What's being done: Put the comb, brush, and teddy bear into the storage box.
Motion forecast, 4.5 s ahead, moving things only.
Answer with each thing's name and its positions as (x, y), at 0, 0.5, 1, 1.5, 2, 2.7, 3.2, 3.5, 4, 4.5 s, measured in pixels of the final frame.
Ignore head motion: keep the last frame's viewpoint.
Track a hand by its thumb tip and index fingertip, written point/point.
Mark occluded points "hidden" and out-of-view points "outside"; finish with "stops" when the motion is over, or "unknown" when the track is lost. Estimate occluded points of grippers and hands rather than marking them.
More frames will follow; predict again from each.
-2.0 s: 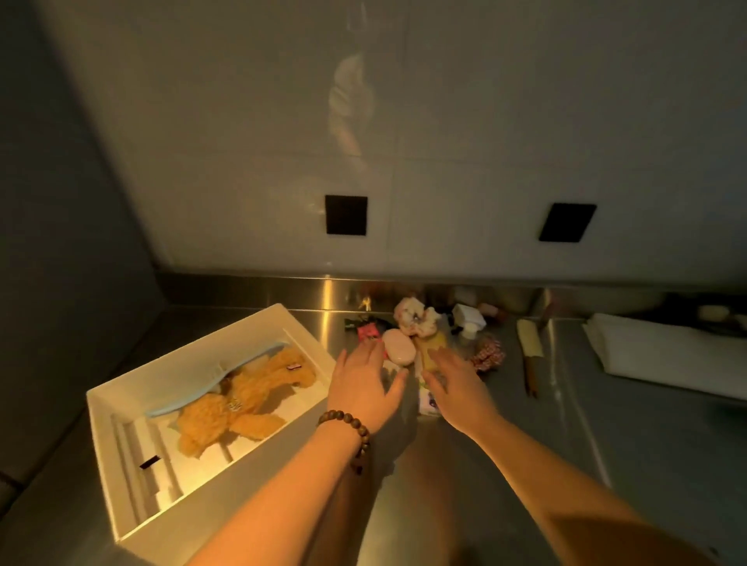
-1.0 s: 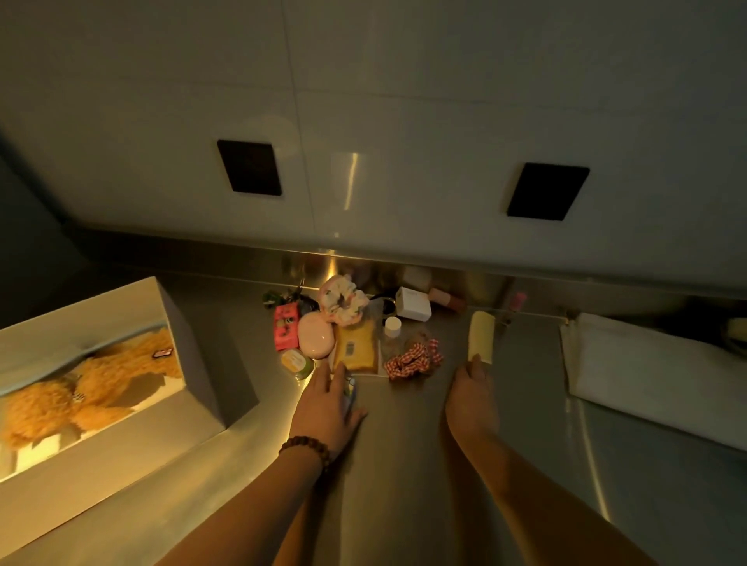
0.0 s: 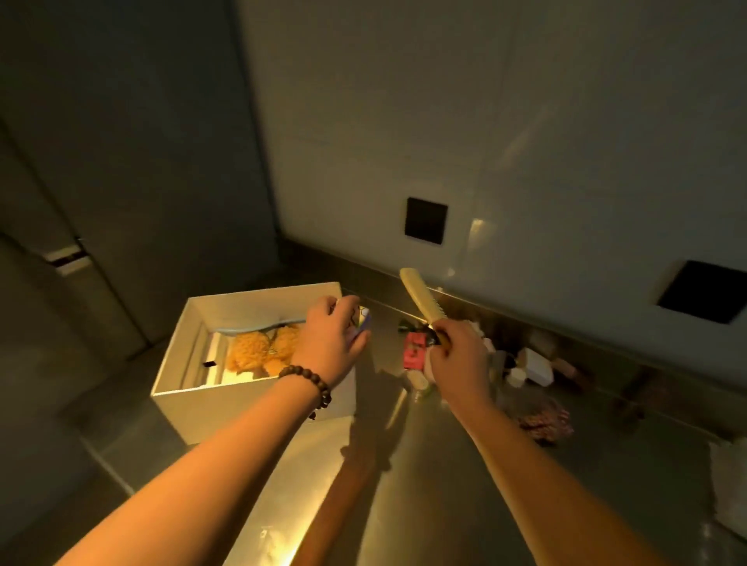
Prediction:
yellow comb with brown handle: (427, 306) (298, 292) (317, 286) (340, 285) (337, 290) (323, 287) (283, 298) (259, 305) (263, 313) (281, 314)
small white cartoon-printed pack: (361, 317) (225, 324) (308, 357) (334, 386) (328, 381) (326, 367) hidden hidden hidden hidden
left hand: (366, 330)/(358, 299) (221, 325)/(207, 302) (284, 361)/(298, 327) (304, 381)/(335, 361) (294, 375)/(313, 371) (288, 382)/(311, 367) (250, 308)/(252, 280) (225, 311)/(237, 293) (234, 315)/(239, 314) (264, 314)/(263, 285)
right hand: (438, 342)/(432, 322) (313, 322)/(303, 306) (320, 316)/(317, 298) (348, 318)/(343, 299) (346, 321)/(341, 304) (334, 318)/(330, 301) (314, 318)/(303, 301) (282, 312)/(270, 297) (289, 313)/(277, 306) (292, 308)/(294, 282)

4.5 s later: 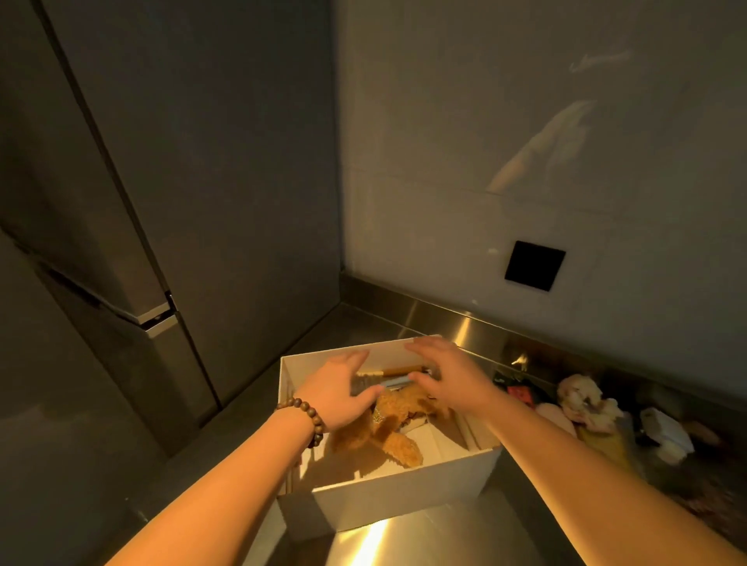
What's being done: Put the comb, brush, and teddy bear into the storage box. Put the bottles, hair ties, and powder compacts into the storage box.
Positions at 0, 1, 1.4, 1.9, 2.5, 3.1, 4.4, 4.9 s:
small pale yellow oval container: (542, 451) (542, 451) (542, 451) (546, 459) (571, 405) (422, 409) (440, 433) (440, 433)
clear bottle with white cap: (666, 452) (666, 452) (666, 452) (649, 438) (645, 398) (492, 363) (425, 381) (445, 405)
left hand: (383, 382)/(369, 343) (593, 474)/(557, 414) (565, 464)/(542, 425) (566, 469)/(546, 432) (588, 414)/(569, 371) (431, 426)/(428, 385) (424, 400)/(423, 388) (443, 410)/(445, 402)
right hand: (409, 372)/(405, 340) (627, 480)/(633, 440) (618, 436)/(632, 412) (630, 445)/(646, 432) (614, 404)/(627, 387) (471, 377)/(482, 347) (419, 375)/(420, 356) (465, 369)/(459, 353)

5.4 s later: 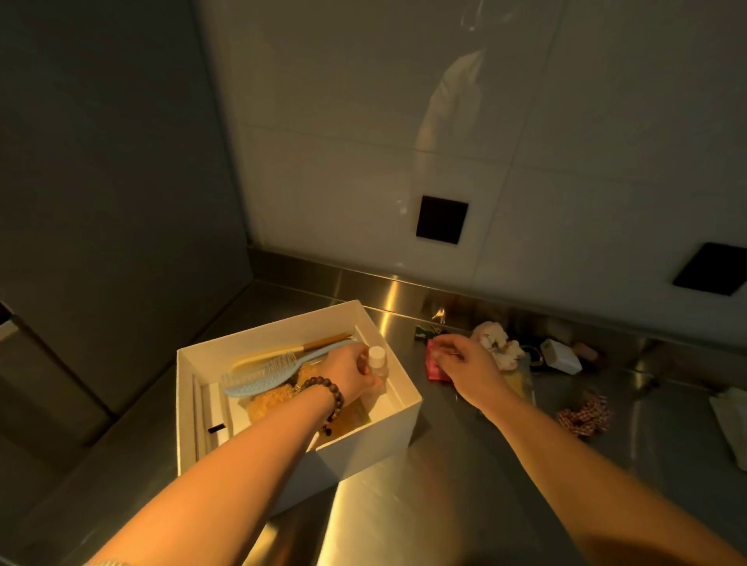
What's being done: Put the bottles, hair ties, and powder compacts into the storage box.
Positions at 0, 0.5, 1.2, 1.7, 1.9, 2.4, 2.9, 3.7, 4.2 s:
brown lip tint with beige cap: (587, 352) (587, 352) (587, 352) (597, 361) (597, 359) (584, 304) (425, 287) (368, 381) (379, 385)
lip gloss tube with pink cap: (666, 372) (666, 372) (666, 372) (639, 367) (624, 362) (608, 317) (466, 305) (400, 378) (399, 382)
left hand: (382, 373)/(375, 358) (451, 334)/(433, 296) (610, 364)/(592, 337) (592, 358)/(587, 349) (600, 359)/(596, 349) (596, 313)/(590, 302) (440, 296)/(433, 277) (375, 381)/(370, 370) (383, 388)/(377, 379)
right hand: (435, 352)/(429, 337) (500, 362)/(490, 351) (653, 386)/(674, 370) (628, 369)/(631, 362) (612, 364)/(615, 361) (598, 329)/(609, 320) (456, 313)/(457, 298) (401, 363)/(397, 358) (399, 375)/(392, 363)

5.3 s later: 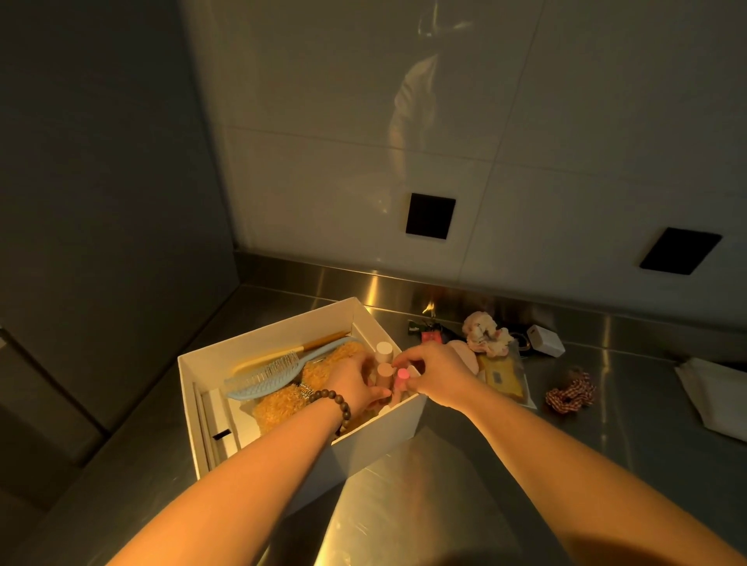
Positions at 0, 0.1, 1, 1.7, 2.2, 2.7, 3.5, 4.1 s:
pale floral scrunchie: (486, 334) (486, 334) (486, 334) (486, 334) (489, 323) (507, 295) (309, 390) (327, 428)
white charger block: (545, 341) (545, 341) (545, 341) (545, 341) (539, 337) (533, 318) (389, 317) (348, 341)
left hand: (391, 385)/(377, 359) (393, 384)/(378, 359) (438, 338)/(414, 306) (533, 364)/(507, 330) (508, 342)/(496, 316) (506, 293)/(499, 289) (300, 368)/(303, 362) (309, 423)/(321, 415)
right hand: (396, 381)/(387, 365) (397, 381)/(386, 358) (489, 379)/(486, 351) (578, 370)/(569, 348) (533, 334)/(548, 327) (530, 322)/(534, 304) (381, 327)/(383, 289) (343, 350)/(339, 314)

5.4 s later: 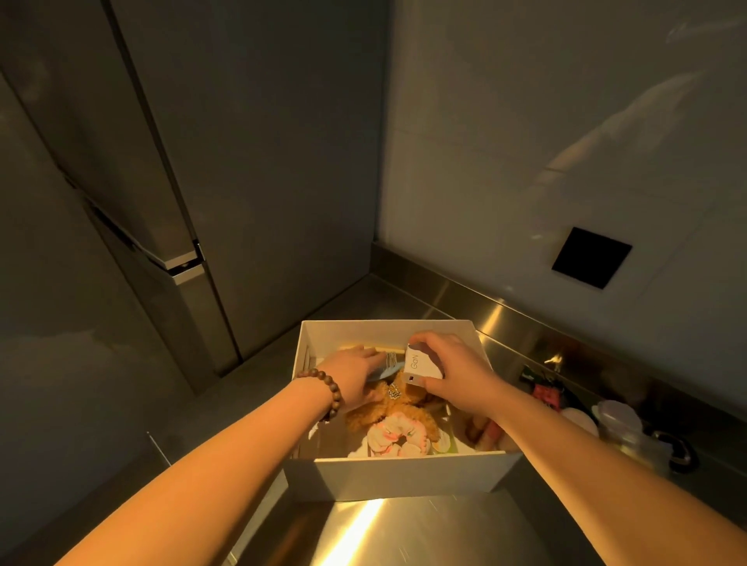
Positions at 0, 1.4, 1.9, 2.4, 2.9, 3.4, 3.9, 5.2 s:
white charger block: (423, 363) (430, 422) (432, 422) (434, 422) (434, 422) (434, 422) (434, 422) hidden
pink oval compact: (580, 422) (580, 422) (580, 422) (580, 422) (588, 447) (594, 474) (516, 346) (384, 364)
yellow cake in clear wrapper: (640, 454) (640, 454) (640, 454) (640, 454) (621, 479) (649, 496) (571, 365) (408, 427)
left hand: (380, 388)/(388, 349) (394, 393)/(390, 341) (557, 399)/(538, 338) (639, 480)/(601, 408) (590, 487)/(584, 416) (603, 516)/(589, 443) (530, 382)/(514, 305) (402, 395)/(384, 326)
right hand: (413, 379)/(406, 339) (425, 418)/(406, 381) (608, 430)/(601, 389) (663, 478)/(674, 449) (646, 471)/(665, 454) (679, 484)/(695, 461) (597, 349)/(616, 313) (413, 353)/(404, 334)

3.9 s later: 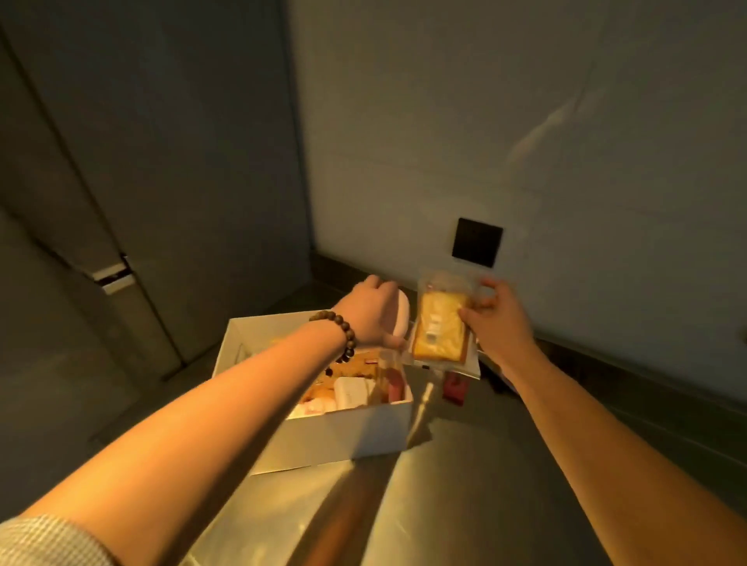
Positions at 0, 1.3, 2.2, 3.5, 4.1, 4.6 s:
pink oval compact: (399, 315) (297, 345) (355, 344) (364, 353) stops
yellow cake in clear wrapper: (444, 326) (324, 398) stops
dark green ribbon hair tie: (468, 358) (468, 358) (468, 358) (468, 358) (468, 358) (480, 367)
left hand: (408, 341)/(397, 283) (310, 368)/(298, 313) (350, 354)/(355, 324) (480, 366)/(472, 334) (488, 409)/(464, 355) (492, 383)/(476, 345)
right hand: (459, 309)/(473, 280) (324, 334)/(319, 319) (360, 352)/(355, 332) (505, 401)/(506, 377) (563, 445)/(570, 421) (536, 421)/(548, 387)

